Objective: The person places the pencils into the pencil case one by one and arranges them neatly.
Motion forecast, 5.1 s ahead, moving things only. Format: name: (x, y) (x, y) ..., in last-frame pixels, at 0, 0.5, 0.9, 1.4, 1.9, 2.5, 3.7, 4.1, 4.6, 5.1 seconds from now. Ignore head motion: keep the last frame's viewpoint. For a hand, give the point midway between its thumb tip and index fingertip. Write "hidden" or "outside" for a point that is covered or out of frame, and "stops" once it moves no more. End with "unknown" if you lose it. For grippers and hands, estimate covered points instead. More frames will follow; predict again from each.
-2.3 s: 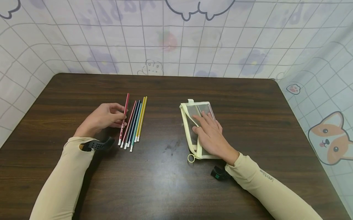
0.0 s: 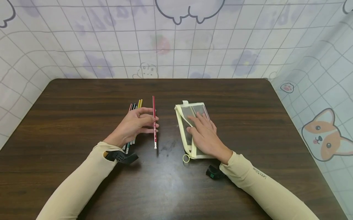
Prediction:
red pencil: (154, 122) (164, 122) (172, 124) (180, 126) (183, 129) hidden hidden hidden hidden hidden
left hand: (155, 115) (163, 116) (170, 117) (178, 121) (183, 124) (186, 123) (157, 114) (137, 108) (129, 109) (124, 109)

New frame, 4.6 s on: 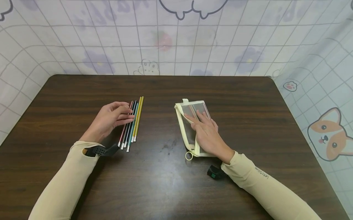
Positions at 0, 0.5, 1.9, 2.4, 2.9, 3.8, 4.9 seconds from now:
red pencil: (125, 126) (125, 126) (125, 126) (124, 124) (123, 125) (120, 124) (140, 122)
left hand: (131, 106) (125, 107) (129, 117) (129, 117) (129, 118) (128, 117) (142, 113)

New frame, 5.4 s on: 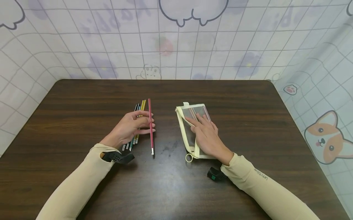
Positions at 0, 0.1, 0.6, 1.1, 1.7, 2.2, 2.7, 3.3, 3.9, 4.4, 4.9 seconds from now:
red pencil: (151, 126) (153, 127) (162, 129) (170, 129) (177, 124) (182, 126) (184, 131) (191, 133) hidden hidden hidden
left hand: (152, 118) (154, 119) (163, 121) (170, 120) (174, 117) (179, 118) (182, 121) (186, 120) (171, 117) (148, 108) (138, 105)

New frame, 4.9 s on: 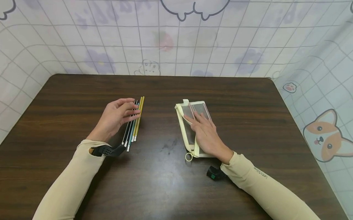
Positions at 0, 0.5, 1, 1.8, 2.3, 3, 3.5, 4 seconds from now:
left hand: (136, 103) (130, 103) (126, 105) (127, 109) (130, 111) (133, 118) stops

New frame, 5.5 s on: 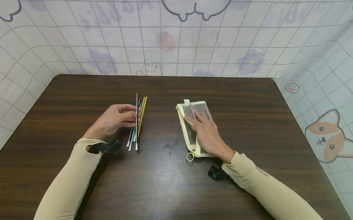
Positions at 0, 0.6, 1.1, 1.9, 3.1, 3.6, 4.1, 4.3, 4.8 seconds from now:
black pencil: (137, 121) (149, 122) (159, 120) (176, 122) (186, 126) hidden hidden hidden hidden
left hand: (140, 113) (150, 114) (159, 113) (174, 115) (184, 119) (187, 122) (175, 118) (167, 115) (147, 108)

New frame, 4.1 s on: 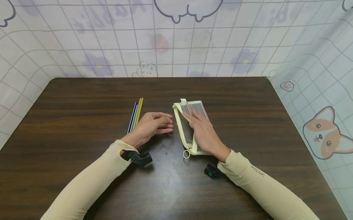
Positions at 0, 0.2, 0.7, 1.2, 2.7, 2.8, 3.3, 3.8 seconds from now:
left hand: (171, 118) (163, 116) (143, 109) (133, 108) (133, 120) (133, 120) (133, 122) (132, 124)

